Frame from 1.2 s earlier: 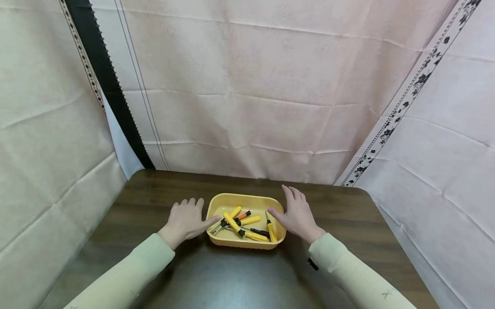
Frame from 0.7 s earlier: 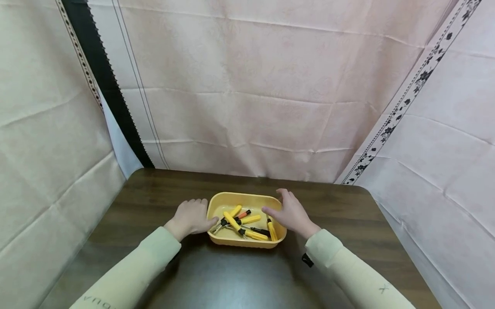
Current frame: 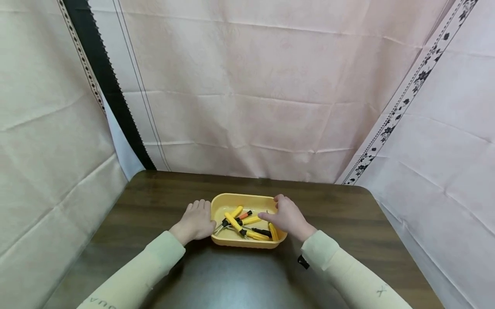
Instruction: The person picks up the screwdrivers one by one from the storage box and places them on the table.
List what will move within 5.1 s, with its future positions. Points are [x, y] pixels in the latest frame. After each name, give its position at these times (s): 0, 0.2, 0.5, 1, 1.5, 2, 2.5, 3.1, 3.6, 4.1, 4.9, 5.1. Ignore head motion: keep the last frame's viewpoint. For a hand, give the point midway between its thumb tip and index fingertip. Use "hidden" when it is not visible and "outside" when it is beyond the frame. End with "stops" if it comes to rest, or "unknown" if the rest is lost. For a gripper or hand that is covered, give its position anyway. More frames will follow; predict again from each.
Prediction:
yellow screwdriver with black collar: [236, 225] [236, 225] [236, 225] [236, 225] [233, 222] [234, 221] [243, 211] [283, 192] [298, 198] [299, 208] stops
right hand: [265, 208] [262, 209] [252, 211] [235, 219] [232, 223] [232, 223] [240, 212] [281, 192] [296, 196] [297, 208] stops

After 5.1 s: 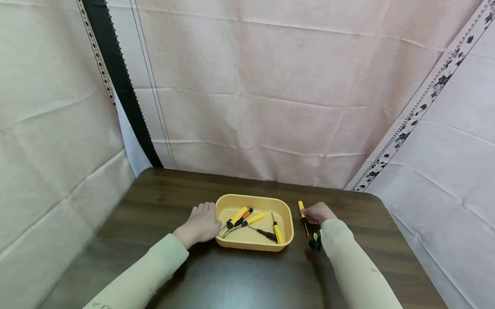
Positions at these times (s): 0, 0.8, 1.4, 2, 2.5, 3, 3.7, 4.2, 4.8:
yellow screwdriver with black collar: [277, 230] [277, 230] [277, 230] [277, 230] [277, 230] [273, 235] [272, 228] [274, 220] [282, 214]
right hand: [301, 213] [301, 211] [304, 203] [276, 212] [270, 224] [269, 229] [270, 222] [271, 213] [277, 206]

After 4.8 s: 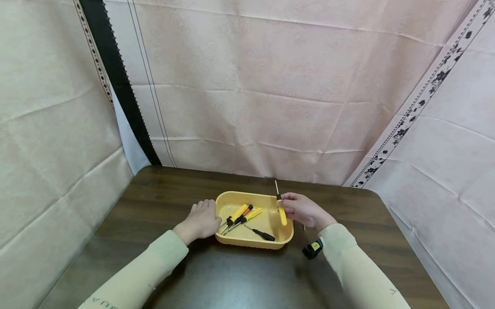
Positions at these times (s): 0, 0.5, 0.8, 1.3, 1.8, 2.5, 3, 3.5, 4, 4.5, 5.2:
yellow screwdriver with black collar: [282, 211] [298, 207] [311, 214] [310, 218] stops
right hand: [276, 203] [295, 199] [308, 207] [307, 213] stops

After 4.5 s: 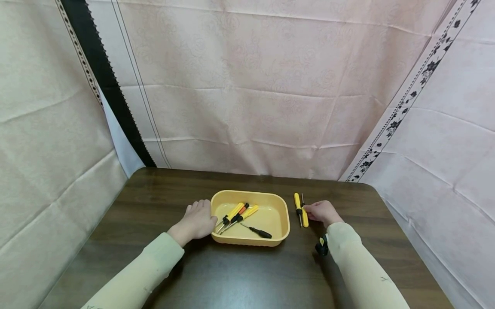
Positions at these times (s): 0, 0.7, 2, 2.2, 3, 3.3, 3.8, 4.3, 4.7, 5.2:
small black screwdriver: [261, 233] [261, 233] [261, 233] [261, 233] [259, 233] [260, 233] [257, 230] [262, 221] [279, 206] [308, 205]
right hand: [303, 210] [303, 210] [261, 206] [256, 216] [255, 231] [255, 233] [254, 232] [257, 219] [274, 201] [306, 200]

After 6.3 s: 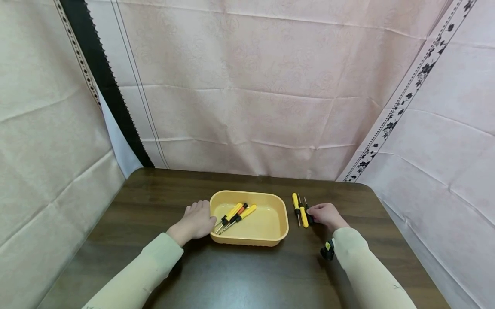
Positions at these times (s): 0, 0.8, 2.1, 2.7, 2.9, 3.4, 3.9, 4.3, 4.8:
right hand: [306, 212] [307, 217] [307, 216] [307, 216] [308, 215] [302, 195] [278, 193] [264, 200] [253, 221]

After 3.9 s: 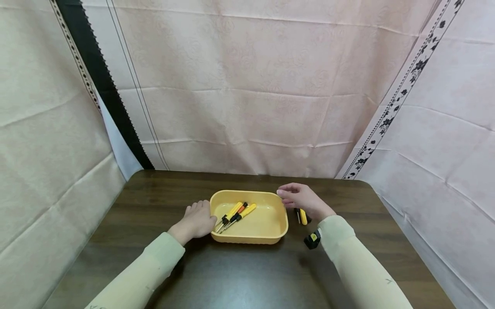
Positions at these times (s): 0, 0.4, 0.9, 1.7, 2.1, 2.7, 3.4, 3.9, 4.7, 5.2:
yellow screwdriver with black collar: hidden hidden hidden [251, 234] [252, 230] [251, 229] [250, 229] [251, 226] [267, 204] [283, 197]
right hand: [278, 192] [264, 199] [253, 219] [254, 231] [253, 229] [254, 230] [249, 231] [250, 228] [267, 208] [282, 200]

